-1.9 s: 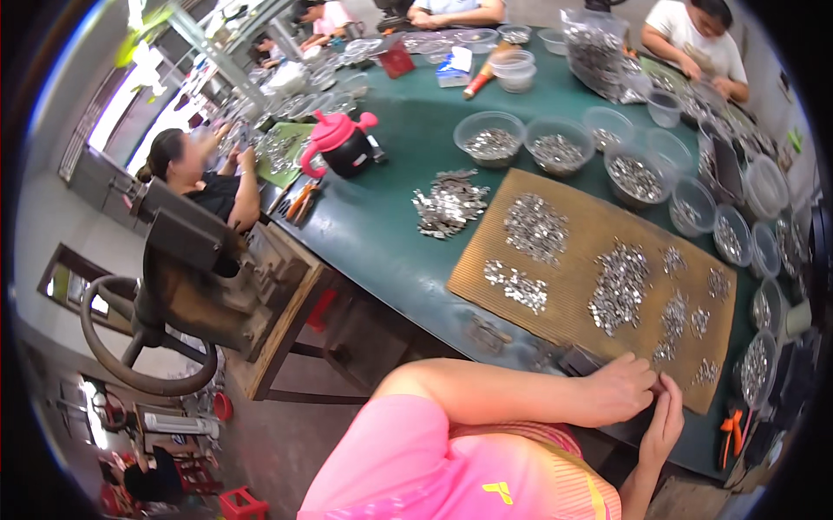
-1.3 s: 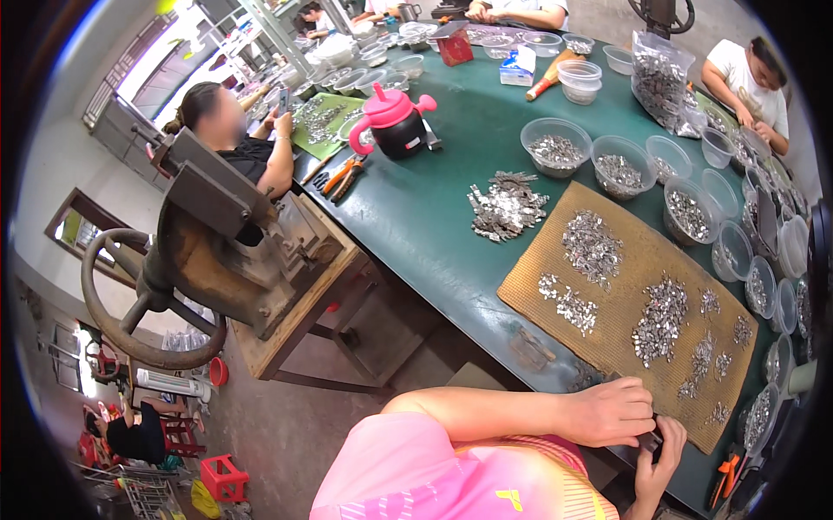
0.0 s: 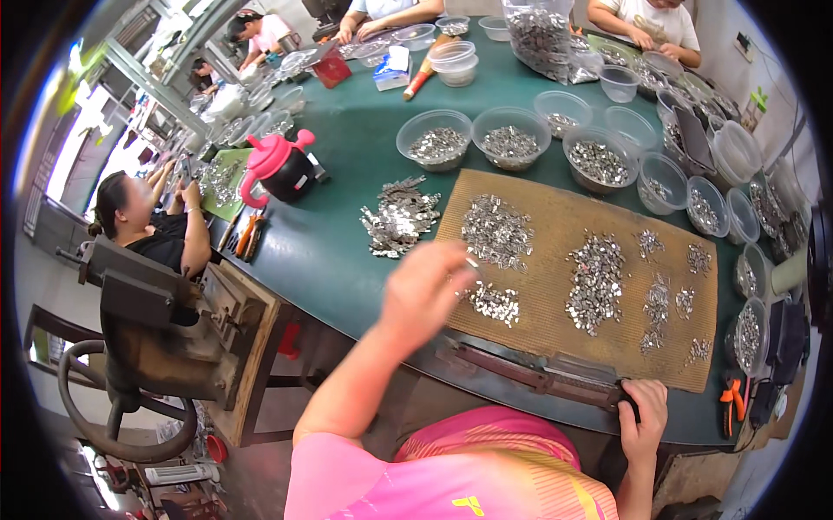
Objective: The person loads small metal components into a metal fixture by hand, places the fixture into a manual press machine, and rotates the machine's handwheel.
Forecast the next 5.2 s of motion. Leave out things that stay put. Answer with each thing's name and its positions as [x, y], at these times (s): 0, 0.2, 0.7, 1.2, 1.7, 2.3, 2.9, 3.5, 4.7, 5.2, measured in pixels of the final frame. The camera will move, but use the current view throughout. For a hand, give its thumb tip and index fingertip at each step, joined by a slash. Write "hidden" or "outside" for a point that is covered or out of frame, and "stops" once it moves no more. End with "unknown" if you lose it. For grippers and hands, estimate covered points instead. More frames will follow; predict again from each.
left hand: [467, 276]/[463, 259] [390, 218]/[388, 196] [401, 229]/[399, 199] [410, 248]/[411, 221] [531, 368]/[549, 352] [541, 376]/[557, 361] [548, 373]/[565, 358] [548, 375]/[565, 360] [564, 357]/[583, 343] [654, 349]/[671, 343]
right hand: [619, 405]/[626, 387] [623, 404]/[631, 386] [630, 391]/[638, 378] [684, 321]/[687, 315] [673, 354]/[677, 351] [669, 357]/[673, 353] [617, 395]/[623, 391] [613, 395]/[619, 392] [689, 377]/[698, 362] [696, 375]/[700, 370]

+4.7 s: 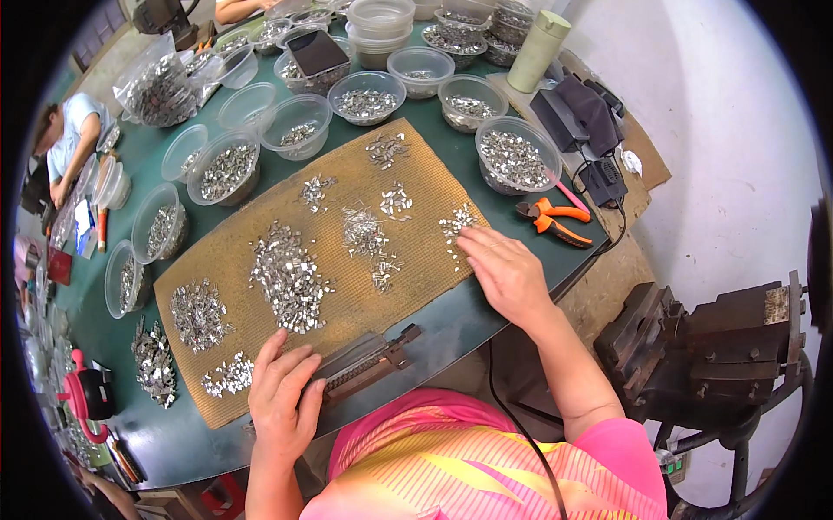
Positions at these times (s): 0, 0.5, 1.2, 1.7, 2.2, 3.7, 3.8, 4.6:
left hand: [316, 380]/[313, 358] [385, 293]/[395, 273] [442, 253]/[443, 244] [352, 358]/[346, 349] [368, 374]/[365, 366] [374, 370]/[367, 361] [375, 371]/[367, 362] [355, 373]/[353, 359]
right hand: [472, 260]/[465, 240] [479, 250]/[478, 241] [472, 239]/[475, 233] [410, 342]/[411, 332] [385, 367]/[379, 359] [470, 274]/[469, 265] [470, 275]/[469, 265] [407, 349]/[403, 342]

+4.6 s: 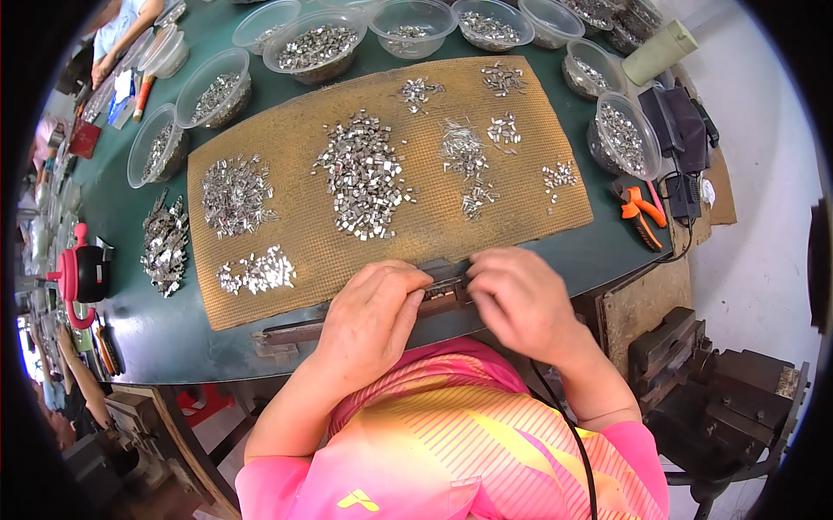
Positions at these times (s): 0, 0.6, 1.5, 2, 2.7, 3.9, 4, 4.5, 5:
left hand: [416, 298]/[421, 282] [409, 303]/[411, 287] [432, 308]/[439, 294] [308, 304]/[303, 298] [272, 311]/[267, 292] [293, 290]/[288, 285] [290, 288]/[285, 285] stops
right hand: [480, 287]/[482, 278] [455, 300]/[452, 288] [461, 294]/[460, 281] [450, 299]/[455, 282] [354, 280]/[299, 272] [341, 256]/[337, 247] [373, 262]/[369, 252] [435, 305]/[430, 296] [429, 304]/[428, 295]

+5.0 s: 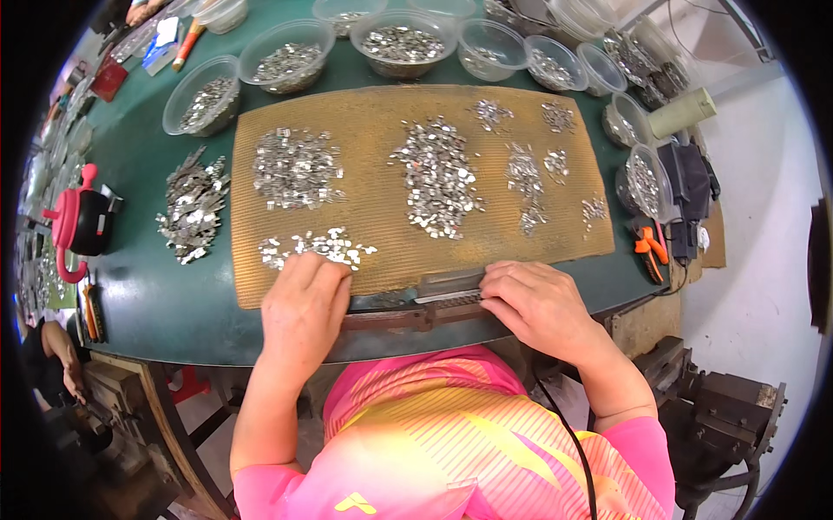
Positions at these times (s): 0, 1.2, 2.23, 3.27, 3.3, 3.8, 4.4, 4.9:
left hand: [344, 277]/[344, 275] [339, 283]/[333, 279] [460, 312]/[467, 301] [349, 269]/[347, 262] [350, 270]/[347, 263] [350, 272]/[349, 270] [422, 306]/[416, 298] [441, 315]/[449, 303]
right hand: [488, 306]/[492, 297] [457, 267]/[461, 261] [487, 301]/[488, 293] [373, 252]/[380, 243] [375, 250]/[381, 242] [450, 273]/[459, 265] [474, 310]/[474, 300] [470, 306]/[475, 297]

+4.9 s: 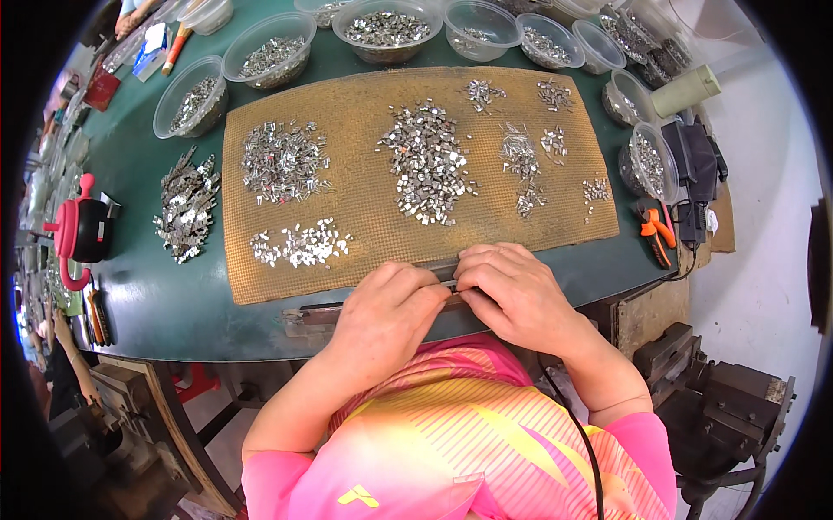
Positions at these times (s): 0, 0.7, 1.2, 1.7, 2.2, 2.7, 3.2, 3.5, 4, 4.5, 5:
left hand: [434, 306]/[440, 294] [325, 270]/[322, 262] [324, 268]/[322, 259] [334, 259]/[328, 253] [331, 269]/[332, 257] [333, 263]/[328, 260] [343, 269]/[338, 266] [416, 302]/[416, 293] [428, 305]/[428, 296] [427, 299]/[426, 286] [437, 276]/[428, 207]
right hand: [465, 296]/[468, 287] [375, 254]/[370, 242] [363, 246]/[364, 236] [362, 240]/[363, 230] [426, 255]/[430, 246] [456, 300]/[455, 292] [451, 301]/[452, 288] [463, 294]/[466, 281] [481, 290]/[482, 278] [481, 281]/[477, 264] [467, 231]/[441, 193]

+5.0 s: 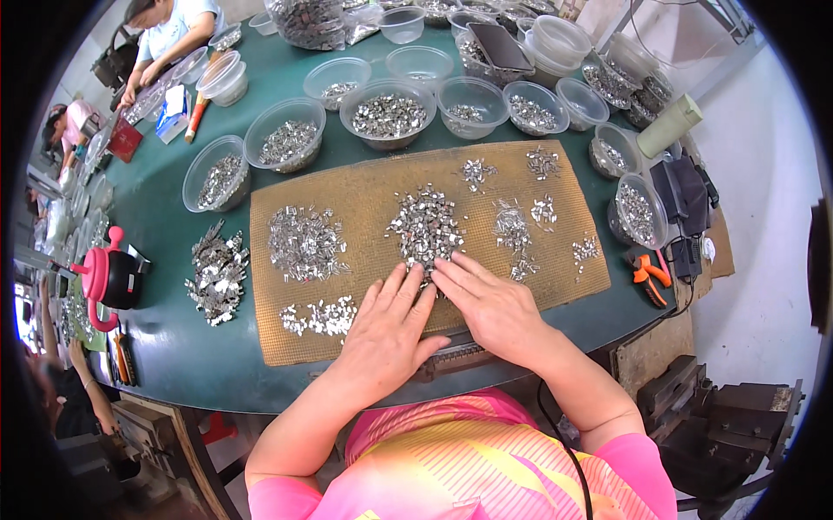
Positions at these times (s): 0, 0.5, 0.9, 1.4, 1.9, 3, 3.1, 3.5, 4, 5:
left hand: [441, 341]/[431, 283] [450, 367]/[454, 327] [435, 337]/[444, 307] [447, 304]/[460, 285] [470, 277]/[468, 269] [454, 338]/[453, 328] [464, 339]/[464, 331] [481, 348]/[485, 338] [441, 324]/[445, 312] [430, 330]/[429, 316]
right hand: [466, 301]/[442, 270] [496, 332]/[479, 315] [482, 283]/[478, 269] [498, 290]/[496, 282] [491, 293]/[495, 286] [484, 306]/[495, 297] [486, 305]/[496, 297] [498, 312]/[502, 303] [494, 336]/[493, 326] [490, 328]/[493, 318]

